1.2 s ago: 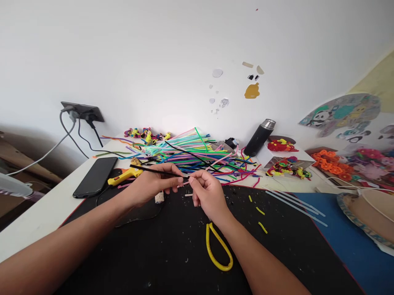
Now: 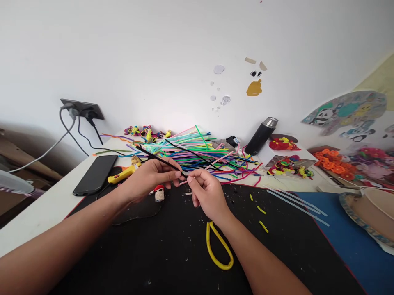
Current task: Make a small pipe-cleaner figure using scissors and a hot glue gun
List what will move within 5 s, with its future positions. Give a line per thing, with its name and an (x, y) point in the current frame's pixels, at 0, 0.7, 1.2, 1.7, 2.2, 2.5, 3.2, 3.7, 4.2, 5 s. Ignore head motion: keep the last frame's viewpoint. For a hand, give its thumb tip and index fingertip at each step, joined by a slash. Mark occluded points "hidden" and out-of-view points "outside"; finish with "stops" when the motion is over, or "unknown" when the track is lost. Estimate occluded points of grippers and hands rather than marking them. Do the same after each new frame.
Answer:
black pipe cleaner: (164, 162) (163, 165) (164, 166) (170, 160) (178, 159) (166, 160) (161, 162) (169, 164) (163, 166) (163, 171)
left hand: (186, 174)/(182, 173) (187, 175)/(182, 174) (188, 174)/(181, 175) (188, 175)/(181, 178) (186, 178)/(178, 182) (184, 174)/(179, 172) (187, 177)/(182, 174) (184, 183)/(180, 180) (184, 170)/(178, 171) (191, 178)/(184, 180)
right hand: (187, 176)/(188, 181) (189, 176)/(190, 180) (189, 176)/(190, 179) (187, 183)/(191, 185) (183, 188)/(184, 190) (187, 178)/(188, 182) (188, 180)/(189, 184) (184, 187)/(184, 189) (190, 173)/(190, 179) (188, 174)/(190, 180)

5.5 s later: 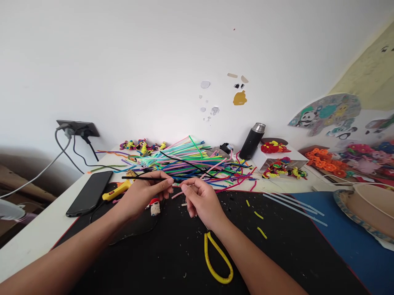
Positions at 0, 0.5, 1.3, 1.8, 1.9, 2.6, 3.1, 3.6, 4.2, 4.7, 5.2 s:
black pipe cleaner: (152, 179) (155, 182) (159, 175) (159, 176) (157, 173) (126, 154) (110, 149) (129, 155) (161, 177) stops
pink-red lighter: (147, 206) (147, 206) (147, 206) (147, 206) (147, 206) (103, 217) (98, 218) (132, 206) (180, 188) (177, 187) (181, 195)
left hand: (178, 182)/(170, 188) (181, 185)/(174, 192) (175, 184)/(171, 190) (176, 187)/(170, 192) (173, 183)/(166, 188) (137, 158)/(137, 168) (125, 154)/(129, 166) (148, 163)/(146, 172) (174, 184)/(172, 190) (176, 185)/(174, 188) (174, 182)/(175, 184)
right hand: (182, 183)/(181, 189) (181, 185)/(183, 191) (180, 195)/(179, 199) (178, 197)/(177, 200) (176, 197)/(176, 200) (134, 213)/(140, 206) (123, 213)/(132, 211) (150, 191)/(154, 196) (187, 181)/(189, 185) (181, 185)/(185, 186) (180, 184)/(182, 189)

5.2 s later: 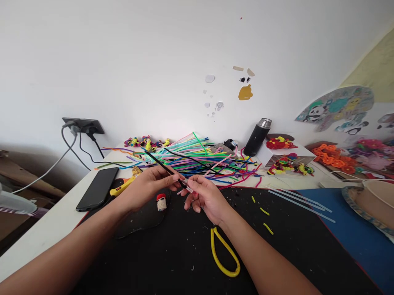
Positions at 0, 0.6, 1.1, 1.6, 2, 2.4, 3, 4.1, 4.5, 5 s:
black pipe cleaner: (168, 170) (168, 171) (168, 171) (164, 167) (162, 166) (163, 166) (167, 170) (164, 172) (160, 171) (158, 168)
pink-red lighter: (190, 190) (184, 194) (185, 197) (177, 207) (176, 213) (179, 220) (179, 220) (179, 220) (175, 220) (177, 215)
left hand: (181, 178)/(181, 179) (183, 180)/(183, 181) (182, 176)/(180, 179) (180, 172)/(175, 179) (178, 171)/(174, 176) (179, 172)/(174, 179) (182, 175)/(178, 180) (182, 175)/(176, 180) (179, 173)/(174, 178) (178, 171)/(173, 176)
right hand: (187, 180)/(188, 185) (180, 190)/(181, 185) (179, 192)/(183, 190) (176, 211)/(177, 206) (174, 217)/(176, 214) (176, 203)/(176, 204) (184, 185)/(186, 189) (188, 180)/(189, 185) (172, 219)/(177, 212) (168, 207)/(177, 209)

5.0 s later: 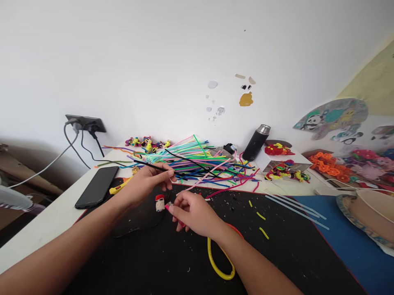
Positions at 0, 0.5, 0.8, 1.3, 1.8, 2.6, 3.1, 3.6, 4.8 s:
black pipe cleaner: (159, 169) (165, 172) (165, 172) (165, 174) (165, 174) (163, 203) stops
pink-red lighter: (176, 216) (184, 204) (186, 203) (187, 202) (185, 195) (187, 195) stops
left hand: (178, 172)/(174, 177) (183, 176)/(178, 183) (183, 178)/(177, 181) (183, 177)/(178, 181) (183, 178)/(178, 182) (169, 195)/(181, 187) (169, 198)/(183, 187) (171, 198)/(185, 188) (172, 199)/(186, 191)
right hand: (167, 208)/(175, 210) (175, 192)/(180, 196) (177, 189)/(180, 195) (179, 186)/(178, 198) (177, 190)/(182, 207) (176, 189)/(189, 204) (177, 193)/(190, 204) stops

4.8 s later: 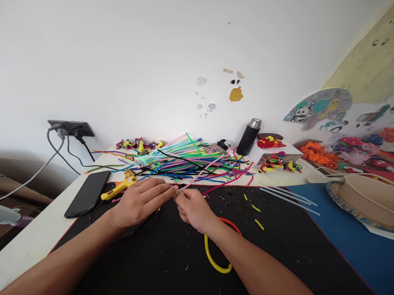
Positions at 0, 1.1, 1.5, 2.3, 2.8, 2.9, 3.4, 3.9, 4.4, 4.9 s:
black pipe cleaner: (158, 206) (155, 174) (156, 175) (157, 176) (158, 175) (159, 175) (159, 176) (154, 172) stops
pink-red lighter: (181, 197) (185, 194) (184, 194) (183, 194) (183, 193) (183, 193) (183, 194) (176, 198) (167, 224) (171, 223)
left hand: (164, 201)/(178, 191) (174, 176)/(170, 179) (175, 178)/(172, 181) (177, 180)/(173, 184) (173, 180)/(170, 185) (173, 182)/(168, 187) (175, 185)/(164, 193) (172, 182)/(168, 187) (171, 178)/(166, 183) (173, 181)/(168, 183)
right hand: (167, 193)/(183, 203) (172, 189)/(181, 201) (173, 191)/(181, 200) (174, 193)/(182, 202) (174, 192)/(180, 202) (174, 192)/(182, 202) (173, 193)/(184, 202) (165, 199)/(179, 207) (158, 217)/(170, 219) (176, 182)/(178, 189)

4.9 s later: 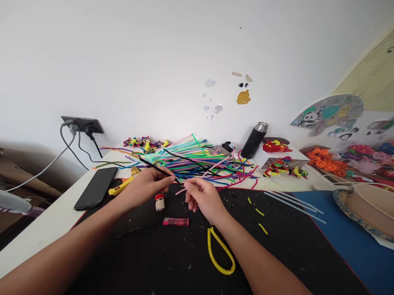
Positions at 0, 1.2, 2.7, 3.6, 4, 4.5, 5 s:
black pipe cleaner: (162, 171) (171, 190) (175, 187) (177, 183) (176, 187) (177, 190) (179, 191)
red-handled scissors: (223, 225) (223, 225) (223, 225) (223, 225) (217, 221) (219, 223) (222, 217)
left hand: (180, 180)/(174, 182) (173, 192)/(172, 195) (177, 191)/(169, 195) (177, 188)/(170, 191) (177, 192)/(169, 195) (173, 195)/(167, 198) (175, 196)/(171, 200)
right hand: (183, 182)/(183, 188) (179, 189)/(182, 193) (181, 185)/(182, 191) (186, 188)/(188, 192) (214, 237)/(214, 225) (219, 247)/(218, 225) (222, 238)/(221, 225)

